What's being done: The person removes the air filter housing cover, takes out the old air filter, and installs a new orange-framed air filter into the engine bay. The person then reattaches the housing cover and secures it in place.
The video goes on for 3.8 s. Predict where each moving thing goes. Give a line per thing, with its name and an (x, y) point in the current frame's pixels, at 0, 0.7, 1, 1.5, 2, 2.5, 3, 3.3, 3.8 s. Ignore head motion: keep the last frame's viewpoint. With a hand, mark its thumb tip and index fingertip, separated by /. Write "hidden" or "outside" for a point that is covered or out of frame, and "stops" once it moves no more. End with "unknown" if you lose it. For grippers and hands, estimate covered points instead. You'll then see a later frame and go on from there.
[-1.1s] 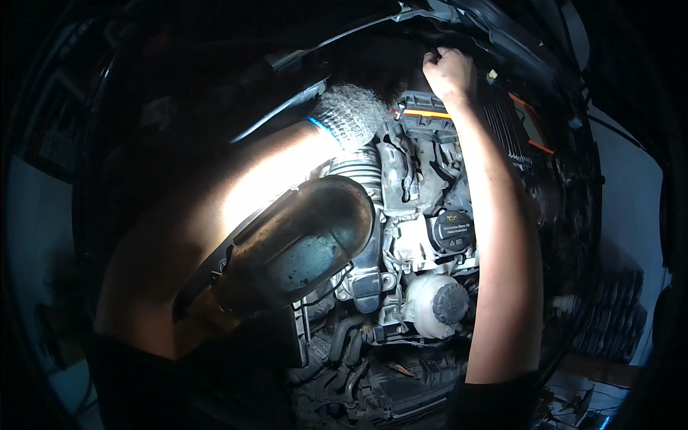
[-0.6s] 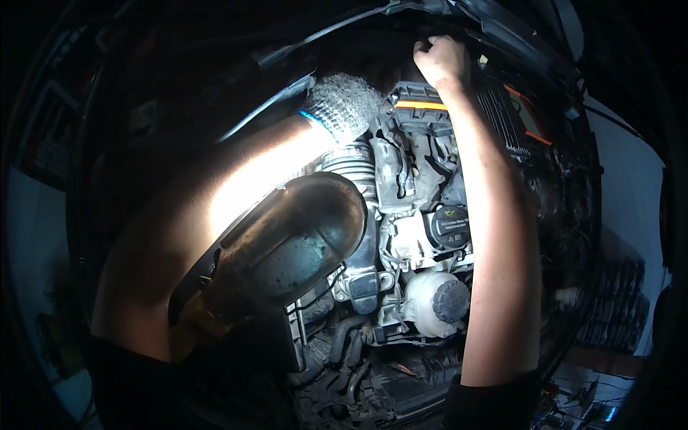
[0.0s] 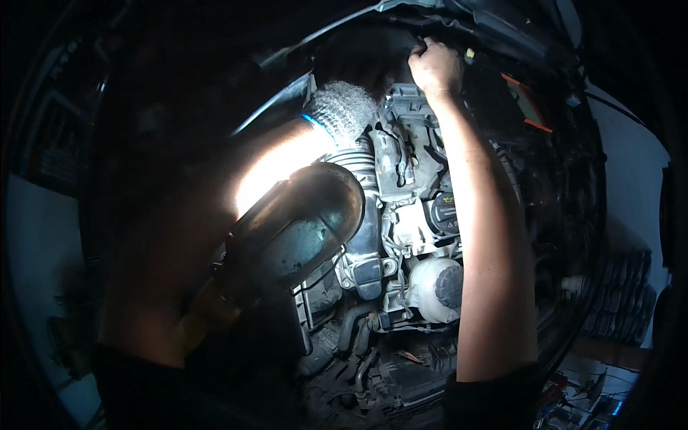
black plastic air filter housing cover: (378, 62) (402, 61) (407, 58) (405, 58) (408, 59) (404, 60) (377, 61) stops
small dark screw: hidden hidden hidden hidden hidden hidden (389, 46) (392, 81) hidden
left hand: (371, 98)/(389, 74) (364, 113)/(359, 103) (371, 114)/(368, 104) (368, 115)/(367, 103) (366, 117)/(367, 103) (365, 122)/(368, 104) (372, 109)/(389, 86) (363, 104)/(380, 86) (370, 100)/(373, 94)
right hand: (420, 48)/(425, 41) (310, 58)/(306, 51) (315, 61)/(313, 53) (317, 59)/(310, 50) (315, 62)/(313, 50) (318, 61)/(321, 49) (388, 58)/(392, 56) (388, 86)/(392, 80) (386, 103)/(396, 107)

